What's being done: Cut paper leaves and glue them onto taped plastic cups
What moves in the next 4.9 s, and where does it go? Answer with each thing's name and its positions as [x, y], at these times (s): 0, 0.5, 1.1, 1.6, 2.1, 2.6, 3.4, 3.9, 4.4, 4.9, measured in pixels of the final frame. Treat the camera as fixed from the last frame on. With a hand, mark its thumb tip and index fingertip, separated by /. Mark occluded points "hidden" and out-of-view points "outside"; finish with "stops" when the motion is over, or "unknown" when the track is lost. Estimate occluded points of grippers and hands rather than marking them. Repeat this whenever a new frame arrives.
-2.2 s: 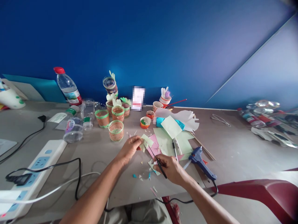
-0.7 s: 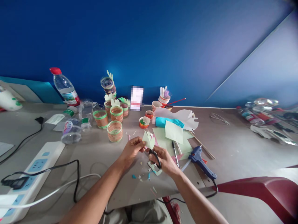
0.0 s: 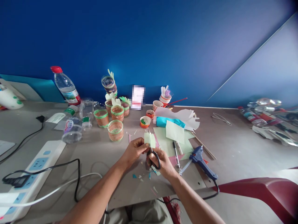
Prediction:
black-handled scissors: [151, 152] [151, 152] [153, 153] [154, 154] [156, 160] [156, 161] [156, 161] [159, 159] [156, 158] [155, 158]
small light green paper leaf cutout: [149, 140] [149, 140] [148, 140] [146, 141] [143, 143] [142, 143] [143, 143] [143, 143] [143, 145] [144, 146]
left hand: [150, 144]/[145, 150] [150, 144]/[144, 150] [144, 139]/[141, 145] [141, 137]/[140, 143] [140, 136]/[139, 140] [141, 136]/[139, 140] [141, 137]/[140, 140] [142, 137]/[141, 139] [144, 139]/[144, 142] [145, 140]/[145, 143]
right hand: [150, 154]/[148, 160] [149, 154]/[147, 160] [150, 154]/[147, 154] [148, 157]/[149, 157] [152, 166]/[152, 165] [152, 166]/[153, 166] [153, 166]/[154, 167] [155, 163]/[156, 164] [151, 164]/[152, 163] [151, 164]/[152, 163]

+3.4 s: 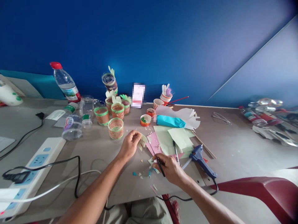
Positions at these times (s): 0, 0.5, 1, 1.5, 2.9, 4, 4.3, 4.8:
black-handled scissors: [156, 159] [159, 157] [156, 156] [155, 156] [160, 153] [156, 150] stops
small light green paper leaf cutout: [143, 141] [144, 141] [144, 143] [145, 144] [145, 144] [142, 137] [140, 135] [143, 132]
left hand: [142, 135]/[140, 138] [142, 135]/[141, 137] [144, 137]/[144, 140] [145, 138]/[145, 141] [147, 139]/[145, 141] [140, 134]/[135, 134] [138, 133]/[134, 132] [141, 134]/[138, 134]
right hand: [153, 164]/[154, 165] [155, 161]/[156, 162] [152, 161]/[152, 161] [151, 161]/[152, 161] [155, 158]/[156, 160] [150, 141]/[147, 137] [142, 138]/[142, 133] [145, 133]/[146, 136]

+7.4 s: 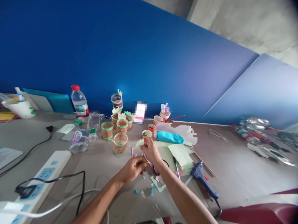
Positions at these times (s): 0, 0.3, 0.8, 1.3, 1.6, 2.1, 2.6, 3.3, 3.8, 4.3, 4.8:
black-handled scissors: [156, 169] [156, 169] [156, 169] [159, 163] [161, 163] [167, 173] [168, 172] [198, 175] [205, 163] [220, 159] [232, 164]
small light green paper leaf cutout: [140, 144] [134, 142] [137, 133] stops
turquoise paper sheet: [170, 138] [170, 138] [170, 138] [170, 138] [170, 138] [170, 138] [170, 138] [170, 138] [170, 138] [173, 145] [177, 155]
pink paper sheet: [150, 162] [150, 162] [150, 162] [150, 162] [150, 162] [158, 158] [164, 155] [173, 156] [171, 171] [163, 156] [163, 156]
left hand: [149, 165]/[145, 169] [147, 163]/[144, 167] [145, 161]/[144, 166] [147, 160]/[147, 165] [152, 161]/[153, 162] [154, 158]/[156, 158] [153, 155]/[153, 158] [164, 159]/[161, 150] [167, 159]/[164, 157] unknown
right hand: [142, 146]/[142, 138] [137, 143]/[137, 135] [155, 148]/[152, 148] [160, 167]/[161, 166] [162, 168]/[161, 163] [167, 178]/[162, 172] [168, 179]/[161, 170] [208, 187]/[185, 175] [208, 170]/[187, 160] [220, 168]/[200, 158] [232, 172]/[212, 159]

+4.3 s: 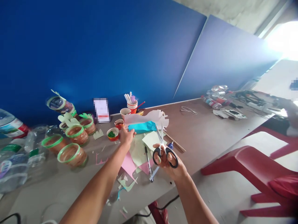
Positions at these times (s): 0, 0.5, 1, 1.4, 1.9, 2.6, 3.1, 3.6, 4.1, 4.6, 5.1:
black-handled scissors: [163, 149] [172, 155] [150, 152] [125, 160] [117, 154] [136, 130] [136, 136] [142, 130] [115, 165] [112, 165] [117, 170]
turquoise paper sheet: [141, 137] [143, 148] [139, 173] [130, 172] [121, 157] [119, 169] [114, 164] [116, 163] [115, 164] [116, 161] [115, 161]
turquoise paper piece: hidden hidden hidden hidden [101, 156] [126, 139] [129, 135] [143, 135] stops
right hand: [169, 155]/[156, 149] [179, 157]/[166, 146] [152, 148]/[152, 140] [134, 158]/[136, 151] [136, 153]/[130, 144] [149, 130]/[146, 123] [145, 137]/[143, 131] [148, 132]/[149, 125] [125, 165]/[128, 153] [124, 162]/[127, 152] [128, 169]/[129, 159]

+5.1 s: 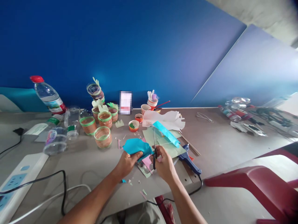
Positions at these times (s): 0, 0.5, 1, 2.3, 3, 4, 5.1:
black-handled scissors: [155, 151] [155, 148] [160, 146] [157, 164] [157, 150] [153, 144] [166, 136]
turquoise paper sheet: [137, 147] [138, 148] [135, 145] [134, 139] [140, 143] [141, 153] [133, 147]
left hand: [145, 152]/[147, 149] [144, 152]/[145, 151] [139, 145]/[140, 143] [134, 141]/[134, 147] [138, 143]/[137, 152] [142, 154]/[141, 151] [134, 143]/[134, 144]
right hand: [151, 157]/[152, 148] [146, 151]/[151, 145] [153, 147]/[155, 143] [153, 165]/[150, 160] [150, 154]/[154, 147] [151, 152]/[151, 141] [158, 139]/[160, 133]

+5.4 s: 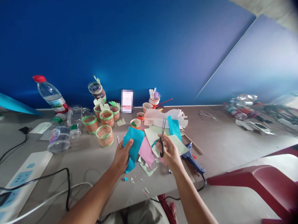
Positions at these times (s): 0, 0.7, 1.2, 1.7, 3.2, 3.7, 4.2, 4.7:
black-handled scissors: [162, 140] [162, 130] [160, 140] [157, 143] [144, 157] [144, 154] [145, 153] [146, 152]
turquoise paper sheet: [133, 146] [137, 145] [133, 144] [134, 145] [134, 150] [136, 150] stops
left hand: [134, 139]/[134, 139] [137, 142]/[138, 141] [132, 138]/[134, 137] [133, 138]/[134, 137] [133, 139]/[136, 138] [134, 140]/[137, 140] [136, 141]/[137, 142] [137, 142]/[138, 145]
right hand: [156, 142]/[158, 135] [156, 132]/[160, 128] [156, 141]/[156, 136] [154, 147]/[156, 139] [141, 158]/[142, 153] [140, 155]/[141, 154] [140, 153]/[140, 152] [141, 152]/[143, 151]

